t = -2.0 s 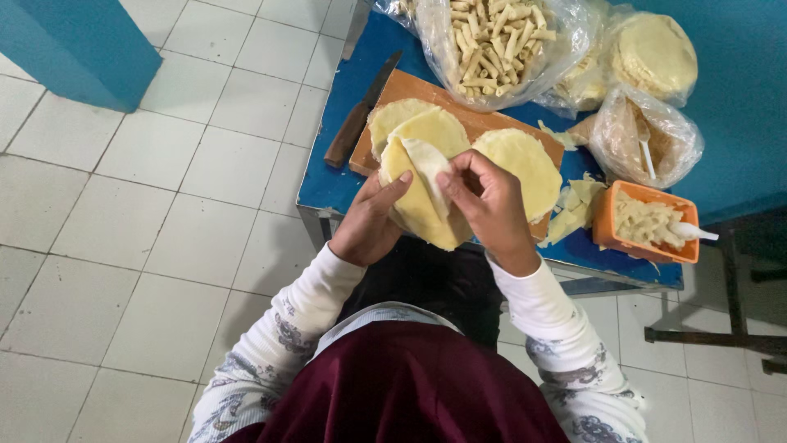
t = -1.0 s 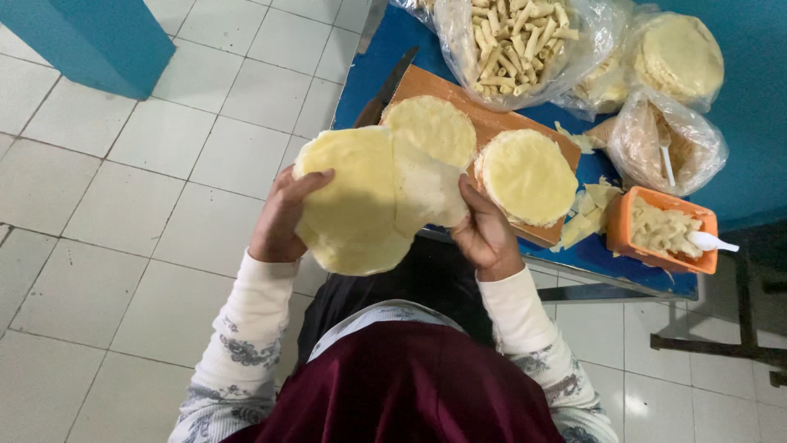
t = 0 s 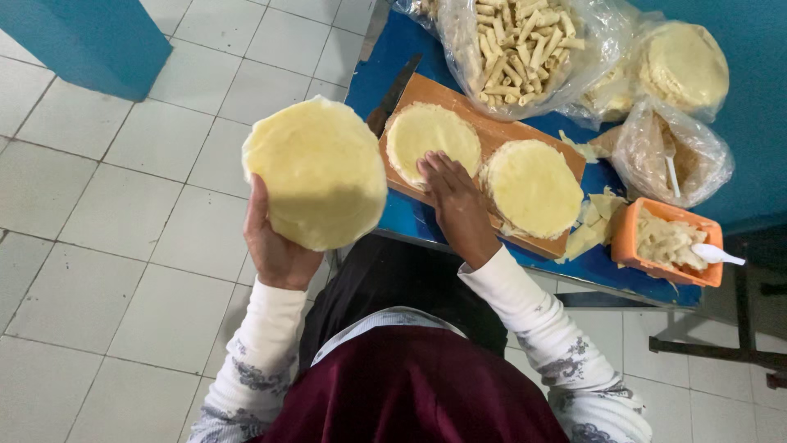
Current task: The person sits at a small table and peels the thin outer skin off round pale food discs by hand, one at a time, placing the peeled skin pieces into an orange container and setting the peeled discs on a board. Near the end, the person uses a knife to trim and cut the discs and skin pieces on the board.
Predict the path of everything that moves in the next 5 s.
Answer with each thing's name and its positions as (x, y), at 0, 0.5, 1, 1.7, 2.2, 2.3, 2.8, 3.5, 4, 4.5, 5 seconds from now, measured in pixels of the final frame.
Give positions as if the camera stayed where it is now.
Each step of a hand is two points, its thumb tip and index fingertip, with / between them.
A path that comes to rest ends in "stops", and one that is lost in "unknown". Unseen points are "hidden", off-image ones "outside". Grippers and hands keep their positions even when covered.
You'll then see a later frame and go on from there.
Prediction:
stack of round pale yellow wrappers: (315, 174) (416, 151) (421, 177) (404, 202) (367, 202) (360, 202) (320, 200) (300, 186) (390, 162) (416, 171) (407, 193)
thin round pale wrapper: (315, 174) (417, 153) (431, 173) (425, 185) (416, 194) (419, 195) (447, 176) (431, 144) (449, 141) hidden hidden
thin round pale wrapper: hidden hidden hidden hidden hidden hidden hidden (300, 186) (391, 163) (424, 170) (446, 164)
left hand: (250, 176)/(289, 147) (360, 144)/(414, 127) (412, 194)/(425, 156) (394, 188)/(417, 167) (336, 170)/(369, 164) (323, 169)/(352, 161) (268, 173)/(294, 162) (222, 168)/(267, 145) (325, 140)/(382, 129) (380, 156)/(425, 142) (387, 174)/(407, 147)
right hand: (428, 187)/(421, 159) (405, 202)/(413, 181) (459, 165)/(455, 168) (432, 172)/(427, 153) (455, 177)/(436, 168) (460, 184)/(442, 176) (513, 157)/(502, 149) (432, 186)/(418, 158) (389, 215)/(399, 174) (416, 187)/(422, 177) (482, 160)/(458, 152)

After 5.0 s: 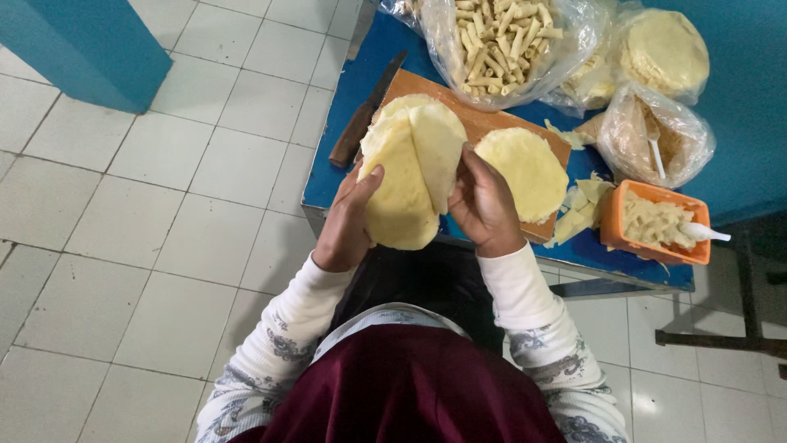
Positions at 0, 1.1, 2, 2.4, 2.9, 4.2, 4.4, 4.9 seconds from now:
stack of round pale yellow wrappers: (396, 185) (299, 164) (410, 137) (422, 149) (425, 156) (406, 189) (382, 191) (340, 193)
thin round pale wrapper: (435, 158) (421, 138) hidden hidden hidden (417, 132) stops
thin round pale wrapper: hidden (299, 164) (413, 137) (428, 147) (436, 153) (423, 190) (432, 195) (429, 202)
left hand: (375, 167)/(395, 141) (235, 169)/(273, 142) (375, 139)/(414, 119) (423, 166)/(422, 128) (424, 187)/(428, 136) (395, 179)/(404, 153) (346, 170)/(374, 152) (295, 165)/(324, 157)
right hand: (471, 152)/(447, 146) (415, 168)/(403, 146) (422, 176)/(426, 167) (446, 172)/(440, 175) (441, 177)/(440, 181) (430, 171)/(428, 174) (456, 164)/(440, 156) (480, 180)/(458, 173)

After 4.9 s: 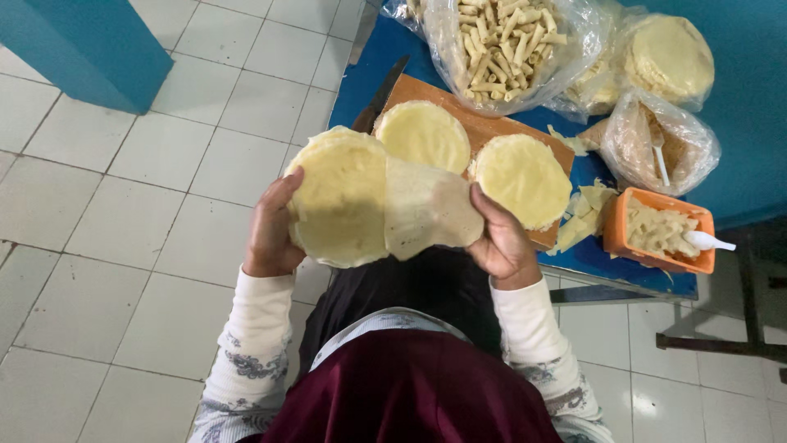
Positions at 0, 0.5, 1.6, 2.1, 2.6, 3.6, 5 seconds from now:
stack of round pale yellow wrappers: (341, 198) (287, 175) (409, 148) (427, 171) (411, 182) (387, 194) (383, 162)
thin round pale wrapper: (430, 207) (441, 110) hidden (430, 138) stops
thin round pale wrapper: hidden (286, 175) (416, 146) (436, 169) (437, 183) (446, 203) (521, 178)
left hand: (296, 170)/(325, 162) (227, 168)/(253, 143) (373, 153)/(409, 128) (412, 187)/(420, 149) (400, 177)/(411, 148) (353, 171)/(381, 158) (321, 153)/(370, 134)
right hand: (482, 185)/(460, 177) (425, 138)/(420, 120) (415, 176)/(418, 169) (438, 188)/(434, 188) (472, 170)/(456, 167) (482, 197)/(465, 181) (494, 230)/(501, 185)

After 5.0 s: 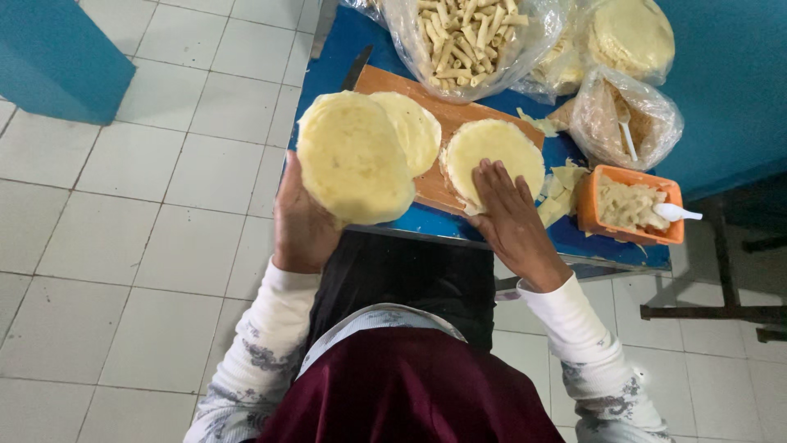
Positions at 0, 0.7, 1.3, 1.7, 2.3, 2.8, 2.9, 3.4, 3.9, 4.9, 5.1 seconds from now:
stack of round pale yellow wrappers: (354, 158) (399, 144) (405, 149) (404, 150) (397, 162) (385, 178) (385, 172) (384, 176) (359, 224) (262, 146) (285, 139)
thin round pale wrapper: (354, 158) (400, 148) (408, 147) (407, 151) (400, 153) (396, 158) (391, 154) (397, 153) (426, 177) (387, 131) (388, 130)
thin round pale wrapper: hidden hidden hidden hidden hidden hidden hidden hidden hidden (262, 146) (285, 139)
left hand: (288, 152)/(339, 130) (378, 163)/(411, 141) (405, 172)/(410, 144) (407, 167)/(411, 145) (381, 152)/(396, 137) (374, 175)/(383, 136) (371, 171)/(376, 127) (389, 195)/(373, 124) (338, 245)/(344, 192) (226, 171)/(247, 144) (244, 160)/(273, 134)
right hand: (472, 217)/(475, 172) (400, 191)/(408, 178) (427, 165)/(421, 174) (433, 160)/(421, 163) (431, 186)/(436, 184) (450, 160)/(440, 167) (436, 168)/(424, 170) (445, 154)/(432, 158) (485, 145)/(472, 142) (396, 177)/(377, 156) (394, 180)/(378, 157)

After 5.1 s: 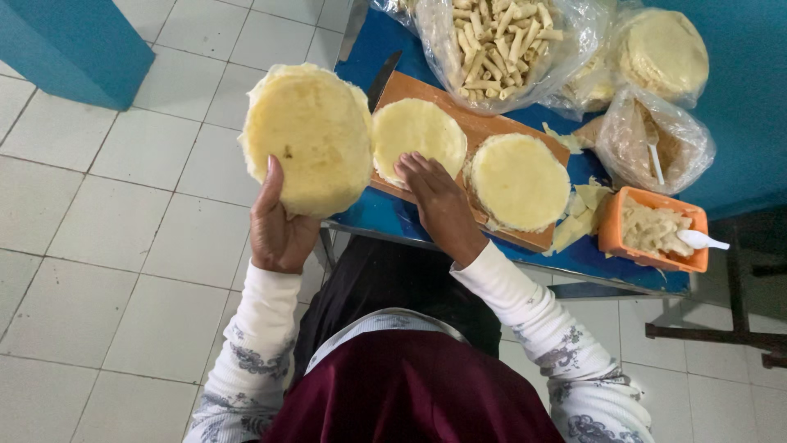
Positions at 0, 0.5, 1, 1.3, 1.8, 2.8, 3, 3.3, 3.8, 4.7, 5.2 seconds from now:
stack of round pale yellow wrappers: (307, 140) (405, 130) (418, 140) (424, 146) (425, 157) (408, 184) (411, 183) (409, 180) (386, 185) (367, 172) (332, 175)
thin round pale wrapper: (307, 140) (411, 135) (428, 144) (434, 149) (436, 160) (429, 186) (425, 182) (421, 180) (421, 180) (410, 193) (412, 209)
left hand: (267, 160)/(295, 134) (403, 164)/(407, 128) (389, 161)/(424, 149) (418, 180)/(433, 157) (411, 180)/(429, 160) (408, 191)/(386, 134) (409, 168)/(405, 155) (401, 174)/(400, 167) (357, 162)/(360, 169) (322, 163)/(330, 159) (277, 160)/(289, 157)
right hand: (413, 186)/(398, 162) (403, 170)/(413, 155) (414, 191)/(425, 175) (435, 182)/(431, 180) (454, 169)/(451, 175) (441, 167)/(440, 163) (442, 171)/(440, 167) (423, 178)/(434, 162) (451, 158)/(438, 154) (449, 164)/(434, 152) (468, 192)/(453, 181)

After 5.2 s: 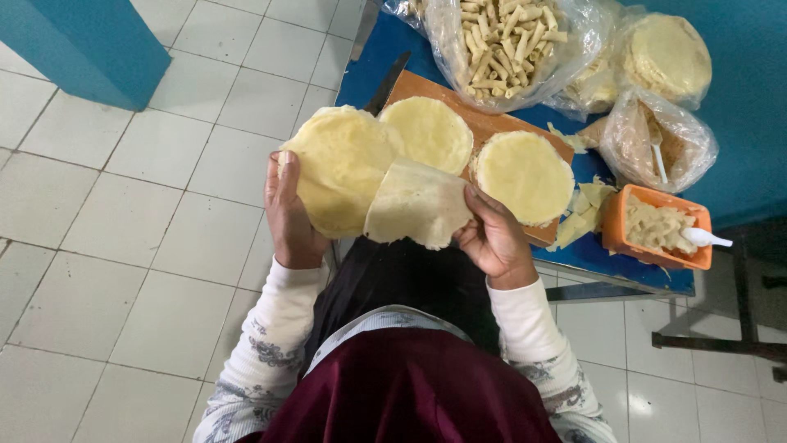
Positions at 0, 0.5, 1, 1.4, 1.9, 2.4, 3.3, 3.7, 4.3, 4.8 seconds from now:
stack of round pale yellow wrappers: (341, 170) (275, 155) (278, 154) (292, 153) (371, 141) (399, 155) (390, 182) (317, 177) (279, 165) (347, 137)
thin round pale wrapper: (418, 204) (492, 93) (423, 139) (422, 140) (432, 132) (432, 132) (432, 132) (432, 132) hidden hidden
thin round pale wrapper: (341, 170) (274, 155) (278, 154) (292, 153) (376, 141) (421, 151) (436, 172) (496, 166) (425, 140) (429, 137)
left hand: (288, 154)/(299, 151) (215, 151)/(223, 140) (204, 156)/(225, 131) (217, 153)/(247, 127) (323, 147)/(364, 126) (415, 169)/(416, 151) (383, 162)/(368, 165) (274, 157)/(268, 164) (232, 153)/(234, 159) (328, 151)/(320, 118)
right hand: (473, 191)/(458, 180) (485, 108)/(478, 95) (433, 177)/(419, 151) (466, 148)/(461, 132) (378, 181)/(398, 153) (434, 158)/(428, 159) (465, 151)/(453, 147) (528, 139)/(512, 131) (426, 173)/(412, 152) (406, 167)/(410, 127)

